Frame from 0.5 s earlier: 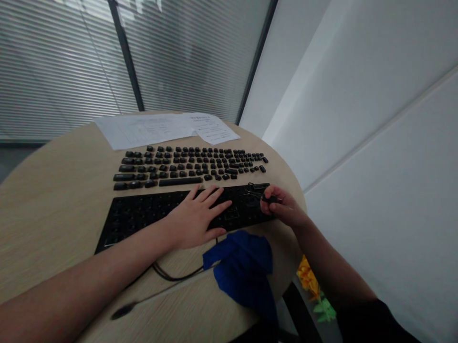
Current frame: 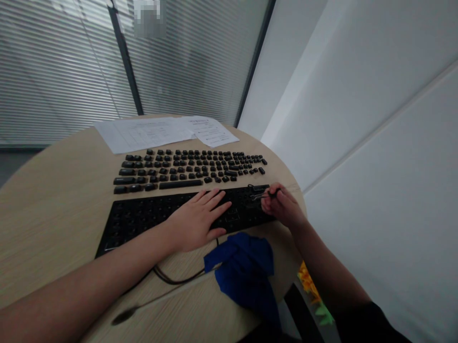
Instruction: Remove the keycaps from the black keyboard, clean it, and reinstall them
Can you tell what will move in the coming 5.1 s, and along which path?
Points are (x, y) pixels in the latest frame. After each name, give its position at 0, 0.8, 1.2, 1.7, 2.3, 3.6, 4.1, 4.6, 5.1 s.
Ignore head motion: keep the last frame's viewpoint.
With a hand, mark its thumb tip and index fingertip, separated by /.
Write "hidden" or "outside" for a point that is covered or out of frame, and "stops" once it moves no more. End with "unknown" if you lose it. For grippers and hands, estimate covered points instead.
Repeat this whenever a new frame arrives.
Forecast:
wire keycap puller with black handle: (273, 194) (264, 209) (264, 211) (270, 206) (280, 210) hidden (279, 163) (277, 201) (272, 201)
black keycap: hidden hidden hidden (249, 213) (246, 233) (241, 178) stops
left hand: (224, 231)/(229, 204) (225, 230)/(233, 210) (224, 230)/(233, 209) (226, 229)/(233, 205) (241, 235)/(246, 233) (223, 217)/(224, 219) (223, 217)/(223, 219) (224, 222)/(230, 205) (223, 223)/(229, 205)
right hand: (278, 191)/(272, 193) (258, 209)/(257, 215) (256, 215)/(257, 219) (273, 202)/(268, 208) (278, 195)/(275, 217) (242, 180)/(240, 178) (286, 149)/(266, 160) (277, 197)/(271, 206) (258, 203)/(265, 210)

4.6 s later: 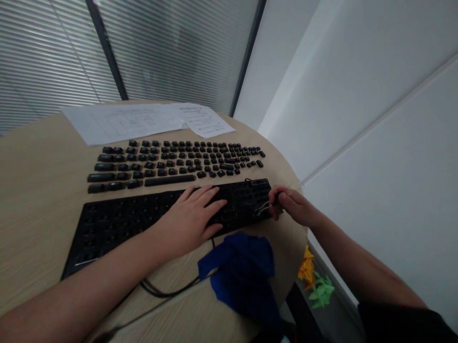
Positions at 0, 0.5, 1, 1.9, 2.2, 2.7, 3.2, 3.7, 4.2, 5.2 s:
wire keycap puller with black handle: (278, 199) (272, 198) (269, 197) (277, 209) (277, 205) (266, 213) (258, 213) hidden hidden (287, 200)
black keycap: hidden hidden hidden hidden (256, 213) (240, 226) (238, 222) (244, 171) stops
left hand: (220, 223)/(226, 203) (219, 223)/(225, 203) (219, 224)/(225, 203) (220, 224)/(225, 203) (220, 223)/(225, 203) (236, 233)/(238, 229) (233, 228)/(237, 224) (218, 217)/(219, 215) (220, 222)/(217, 226) (217, 222)/(224, 204)
right hand: (279, 196)/(272, 204) (257, 201)/(265, 209) (256, 200)/(263, 208) (265, 206)/(269, 217) (274, 193)/(278, 205) (262, 189)/(263, 211) (238, 231)/(236, 229) (245, 172)/(243, 171) (244, 172)/(242, 171) (278, 191)/(279, 208)

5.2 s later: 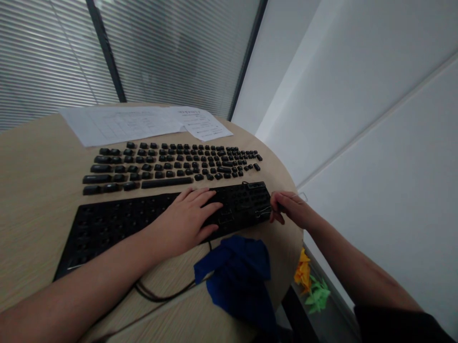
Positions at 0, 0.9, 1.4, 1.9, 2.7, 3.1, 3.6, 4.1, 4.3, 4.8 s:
wire keycap puller with black handle: (283, 203) (272, 202) (273, 209) (283, 207) (274, 215) (257, 218) hidden hidden hidden (296, 172)
black keycap: hidden hidden hidden (261, 216) (235, 233) (234, 228) (247, 177) (248, 176) (246, 174) (246, 172)
left hand: (214, 224)/(221, 207) (215, 225)/(221, 207) (216, 225)/(222, 207) (215, 226)/(220, 208) (232, 232)/(236, 231) (230, 232)/(237, 225) (223, 223)/(230, 216) (221, 227)/(226, 226) (222, 228)/(226, 227) (219, 221)/(222, 220)
right hand: (274, 194)/(275, 211) (255, 196)/(268, 209) (259, 204)/(269, 219) (276, 189)/(281, 208) (263, 194)/(245, 199) (235, 230)/(231, 228) (248, 177)/(246, 179) (250, 177)/(249, 174) (248, 176)/(246, 174) (302, 156)/(280, 170)

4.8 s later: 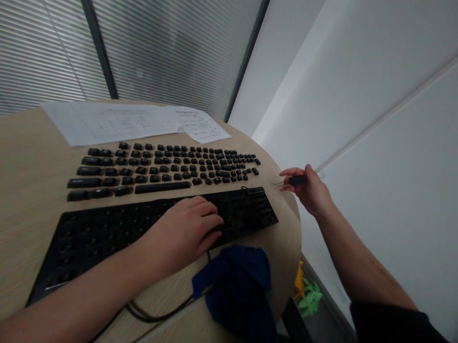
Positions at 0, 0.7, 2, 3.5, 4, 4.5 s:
wire keycap puller with black handle: (298, 179) (285, 207) (287, 215) (276, 223) (255, 217) (282, 197)
wide black keycap: hidden hidden (272, 221) (227, 232) (223, 223) (259, 176)
left hand: (220, 229)/(222, 228) (216, 233)/(223, 218) (218, 234)/(221, 220) (221, 234)/(233, 229) (217, 228)/(223, 220) (215, 232)/(228, 200)
right hand: (305, 163)/(282, 176) (272, 199)/(280, 213) (282, 198)/(287, 214) (282, 200)/(262, 229) (249, 218)/(236, 213) (261, 180)/(259, 178)

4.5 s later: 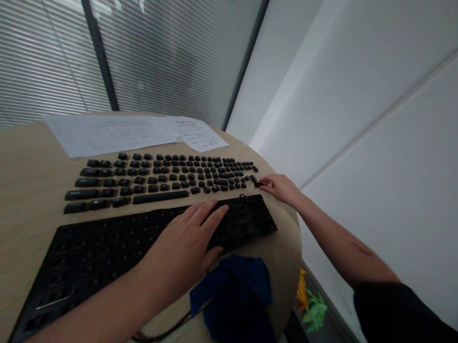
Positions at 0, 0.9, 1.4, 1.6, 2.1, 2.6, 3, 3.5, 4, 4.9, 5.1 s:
wire keycap puller with black handle: (282, 205) (311, 181) (295, 217) (292, 215) (285, 215) (294, 221) (304, 215) (264, 261) hidden hidden hidden
black keycap: hidden hidden hidden hidden hidden (278, 230) (283, 219) (233, 237) (231, 233) (258, 183) (257, 183)
left hand: (214, 243)/(227, 209) (211, 240)/(220, 225) (216, 245)/(223, 222) (215, 245)/(223, 222) (215, 246)/(221, 223) (216, 247)/(222, 224) (215, 247)/(223, 223) (238, 245)/(236, 238) (235, 238)/(238, 243) (193, 199)/(189, 219) (190, 200)/(188, 220)
right hand: (260, 188)/(257, 186) (314, 163)/(294, 172) (284, 206)/(283, 220) (279, 202)/(284, 217) (270, 210)/(279, 222) (286, 206)/(288, 221) (304, 200)/(302, 218) (263, 282)/(255, 283) (245, 242)/(234, 233) (258, 186)/(256, 183) (258, 186)/(256, 182)

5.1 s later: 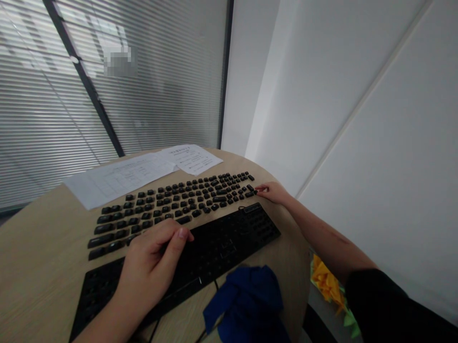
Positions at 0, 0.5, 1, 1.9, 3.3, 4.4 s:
blue cleaning cloth: (246, 302) (246, 302) (246, 302) (259, 339) (184, 288) (198, 249)
left hand: (185, 230)/(189, 246) (152, 234)/(157, 254) outside outside outside/(100, 286) (107, 336)/(101, 287)
right hand: (258, 194)/(255, 190) (279, 200)/(270, 194) outside (266, 315)/(242, 299) (217, 268)/(182, 272) (217, 246)/(211, 243)

